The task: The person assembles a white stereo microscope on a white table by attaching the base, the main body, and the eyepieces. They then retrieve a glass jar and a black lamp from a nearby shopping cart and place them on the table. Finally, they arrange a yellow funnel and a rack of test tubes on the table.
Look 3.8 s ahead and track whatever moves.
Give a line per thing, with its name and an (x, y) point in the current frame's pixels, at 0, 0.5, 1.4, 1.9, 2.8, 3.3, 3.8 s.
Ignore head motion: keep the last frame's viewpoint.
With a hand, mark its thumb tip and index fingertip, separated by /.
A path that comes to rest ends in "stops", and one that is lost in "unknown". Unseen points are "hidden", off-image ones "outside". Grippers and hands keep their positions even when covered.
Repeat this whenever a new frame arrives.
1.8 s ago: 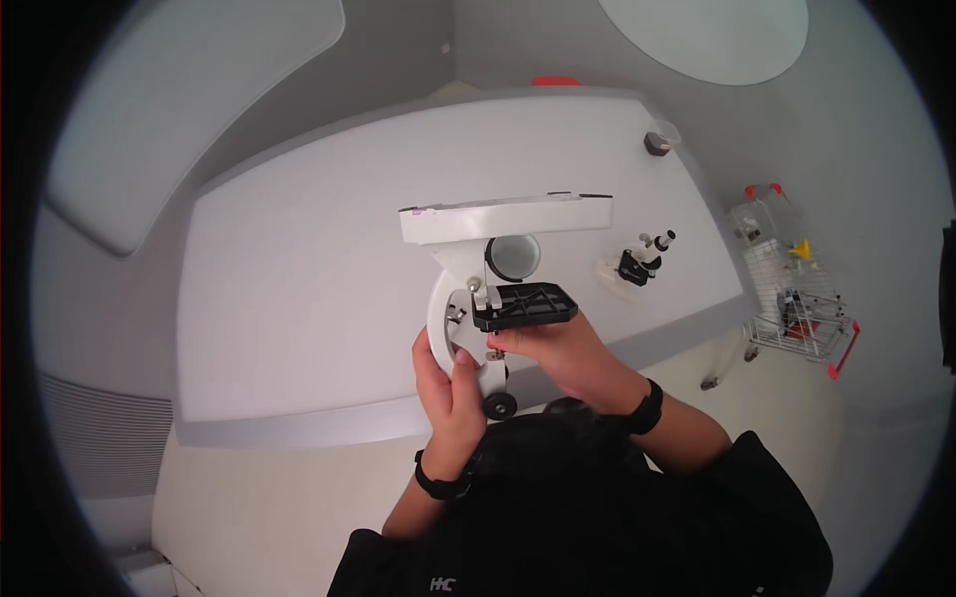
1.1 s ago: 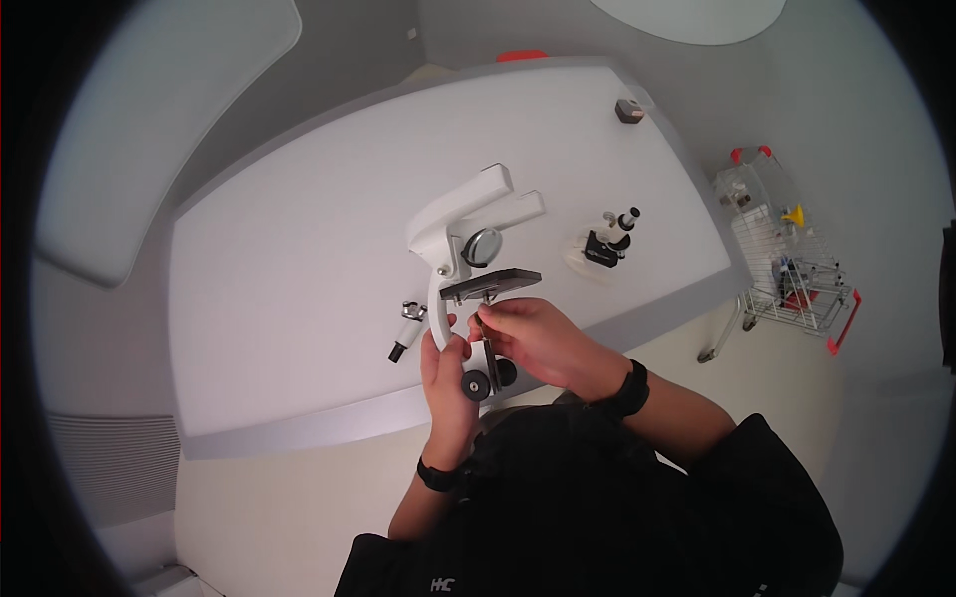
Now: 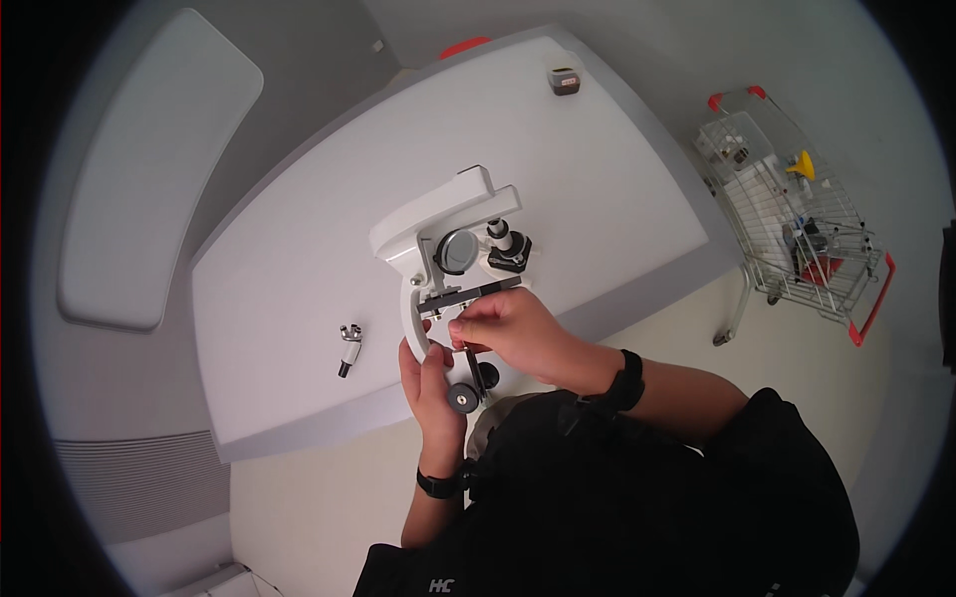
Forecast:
white microscope stand with black stage: (403, 295) (393, 301) (271, 336) (261, 338) (309, 301) (421, 267) (462, 252)
right hand: (456, 327)/(454, 336) (407, 341)/(410, 347) (283, 368)/(279, 376) (267, 371)/(273, 370) (312, 335)/(317, 336) (427, 304)/(415, 316) (469, 293)/(463, 290)

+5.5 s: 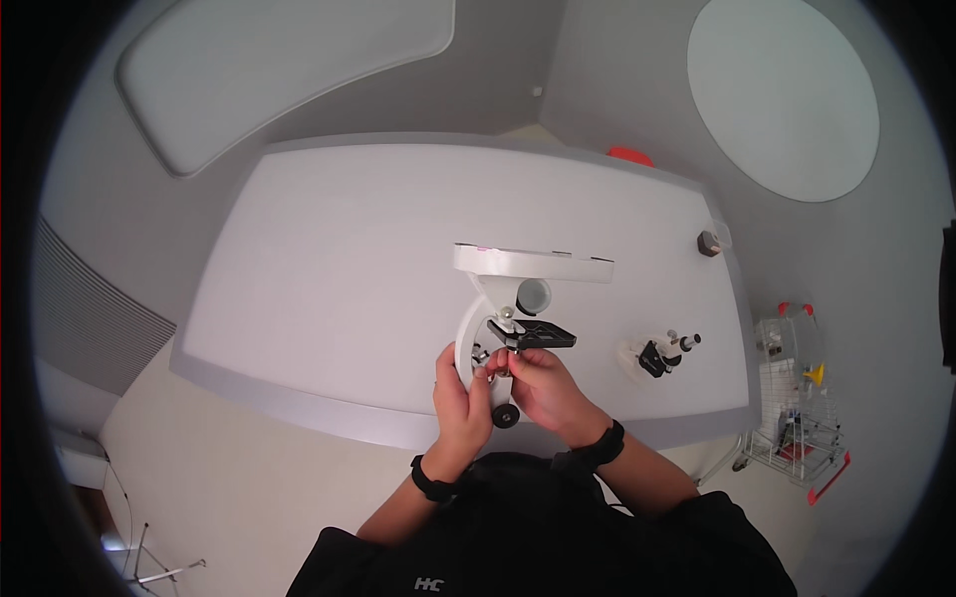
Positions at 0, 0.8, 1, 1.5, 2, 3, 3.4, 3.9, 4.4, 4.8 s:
white microscope stand with black stage: (509, 319) (528, 312) (552, 311) (630, 325) (670, 327) (669, 332) (635, 333) (527, 331) (497, 335) (502, 334)
left hand: (477, 370)/(465, 341) (493, 357)/(489, 331) (523, 354)/(521, 334) (613, 364)/(608, 343) (658, 368)/(653, 348) (655, 373)/(645, 346) (598, 390)/(584, 356) (485, 394)/(468, 357) (450, 398)/(436, 360) (450, 396)/(438, 358)
right hand: (512, 354)/(497, 360) (529, 348)/(514, 357) (561, 347)/(545, 356) (644, 356)/(632, 363) (685, 363)/(673, 363) (687, 362)/(672, 361) (636, 372)/(633, 357) (531, 374)/(517, 374) (492, 383)/(479, 379) (499, 383)/(483, 385)

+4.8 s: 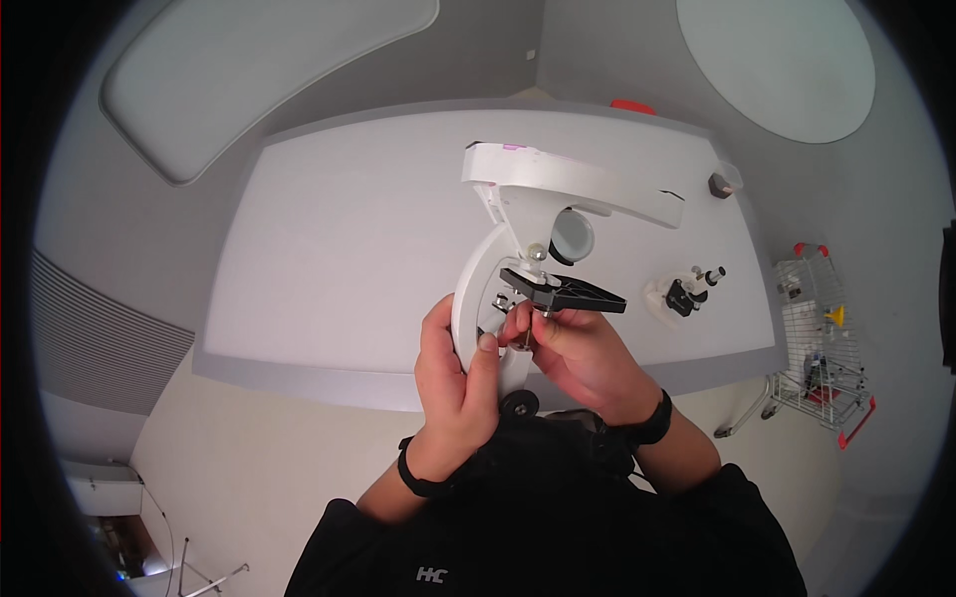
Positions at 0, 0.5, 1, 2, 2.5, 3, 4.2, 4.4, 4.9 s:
white microscope stand with black stage: (533, 263) (543, 262) (545, 266) (535, 257) (536, 261) (550, 263) (479, 252) (473, 252) (475, 285)
left hand: (485, 336)/(468, 297) (493, 338)/(475, 297) (500, 336)/(478, 296) (497, 320)/(473, 279) (493, 326)/(474, 284) (500, 334)/(481, 291) (453, 312)/(451, 284) (445, 310)/(445, 285) (468, 331)/(488, 323)
right hand: (536, 317)/(519, 320) (550, 313)/(532, 309) (541, 321)/(528, 316) (524, 305)/(518, 319) (528, 331)/(518, 330) (529, 345)/(522, 329) (565, 331)/(534, 325) (552, 342)/(546, 352) (618, 391)/(619, 394)

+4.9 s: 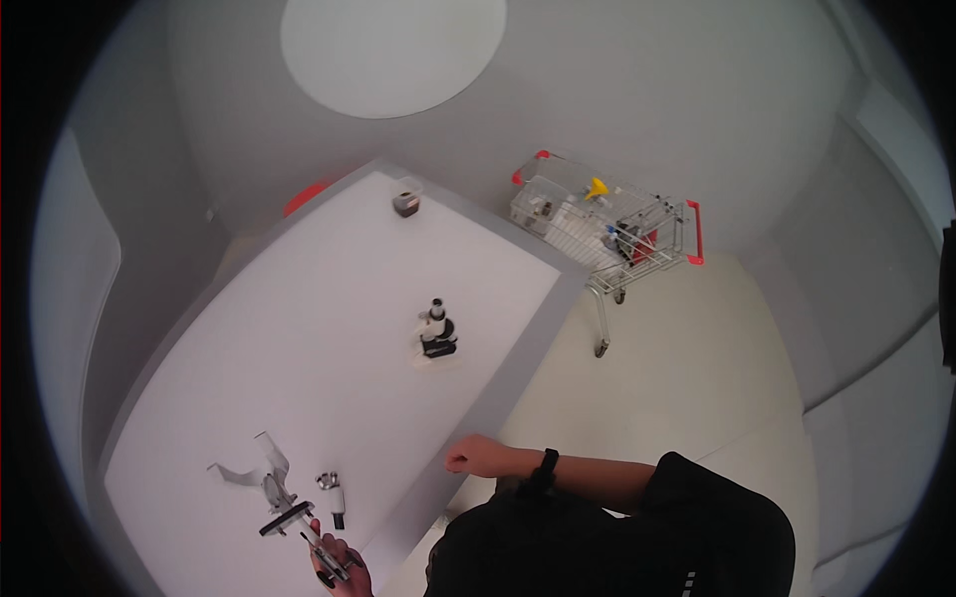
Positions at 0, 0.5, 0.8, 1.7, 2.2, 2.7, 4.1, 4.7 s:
white microscope stand with black stage: (281, 507) (414, 344) (542, 247) (580, 179) (575, 175) (584, 161) (576, 148) (559, 170)
left hand: (311, 542)/(317, 521) (454, 383)/(463, 369) (560, 280)/(565, 276) (586, 195)/(586, 194) (594, 193)/(591, 194) (598, 181)/(594, 183) (589, 171)/(585, 170) (579, 191)/(577, 190)
right hand: (453, 467)/(458, 465) (578, 391)/(581, 399) (639, 367)/(641, 373) (645, 271)/(645, 275) (622, 251)/(622, 254) (619, 270)/(621, 275) (607, 273)/(606, 276) (609, 261)/(609, 265)

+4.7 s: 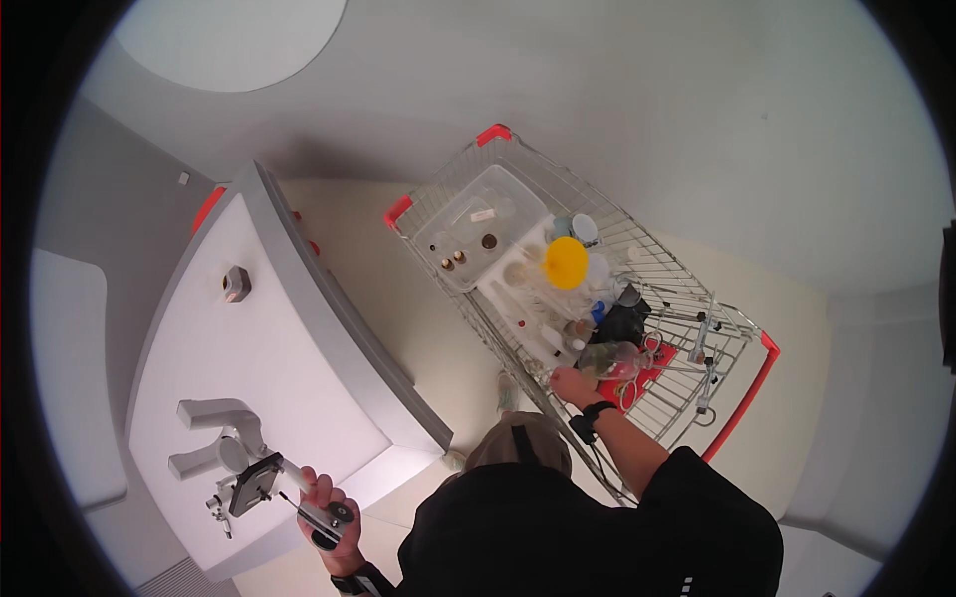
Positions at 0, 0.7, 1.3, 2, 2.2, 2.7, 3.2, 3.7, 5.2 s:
white microscope stand with black stage: (251, 470) (244, 513) (251, 570) (248, 572) (250, 568) (251, 567) (248, 570) (255, 592) (223, 518)
left hand: (308, 488)/(310, 478) (270, 550)/(266, 547) outside outside outside outside outside outside (239, 537)/(241, 534)
right hand: (552, 378)/(554, 378) (284, 558)/(277, 556) outside outside/(267, 596) outside/(274, 594) (275, 596)/(276, 592) (274, 596)/(274, 593) outside (234, 550)/(223, 543)

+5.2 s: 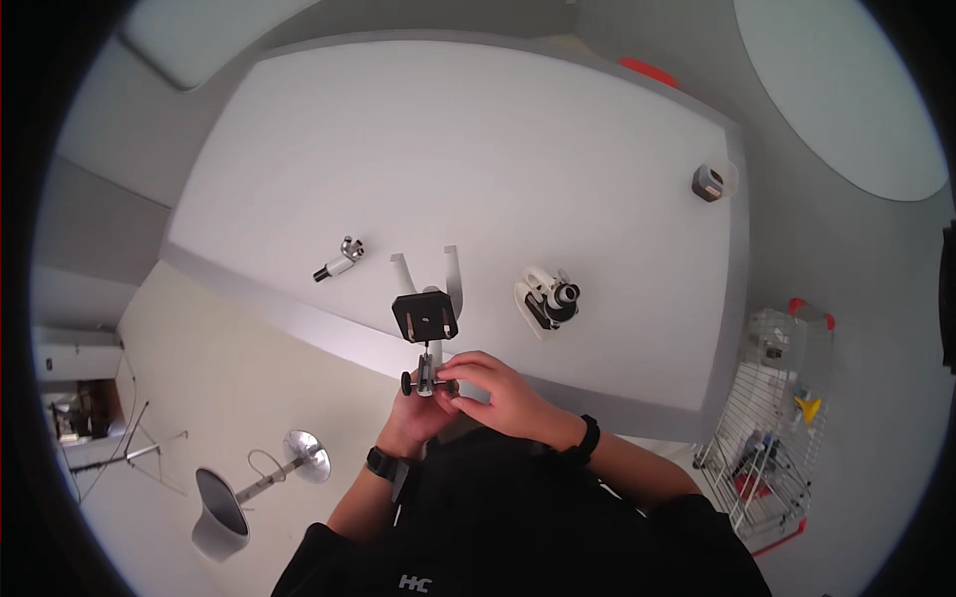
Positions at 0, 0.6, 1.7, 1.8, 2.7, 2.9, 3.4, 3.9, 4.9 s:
white microscope stand with black stage: (427, 318) (419, 284) (409, 268) (410, 268) (439, 274) (438, 268) (429, 265) (431, 265) hidden
microscope tube with objective lenses: (339, 263) (339, 263) (339, 263) (339, 263) (339, 263) (339, 263) (339, 263) (345, 260) (374, 400)
left hand: (426, 364)/(443, 366) (416, 325)/(422, 327) (374, 308)/(385, 312) (374, 309)/(385, 314) (434, 298)/(440, 309) (435, 292)/(442, 304) (343, 285)/(331, 264) (355, 280)/(354, 278) (361, 402)/(416, 375)
right hand: (459, 400)/(445, 375) (415, 338)/(416, 321) (396, 298)/(396, 290) (396, 299)/(396, 291) (446, 293)/(446, 291) (450, 279)/(448, 277) (440, 278)/(447, 267) (475, 322)/(488, 302) (507, 392)/(503, 377)

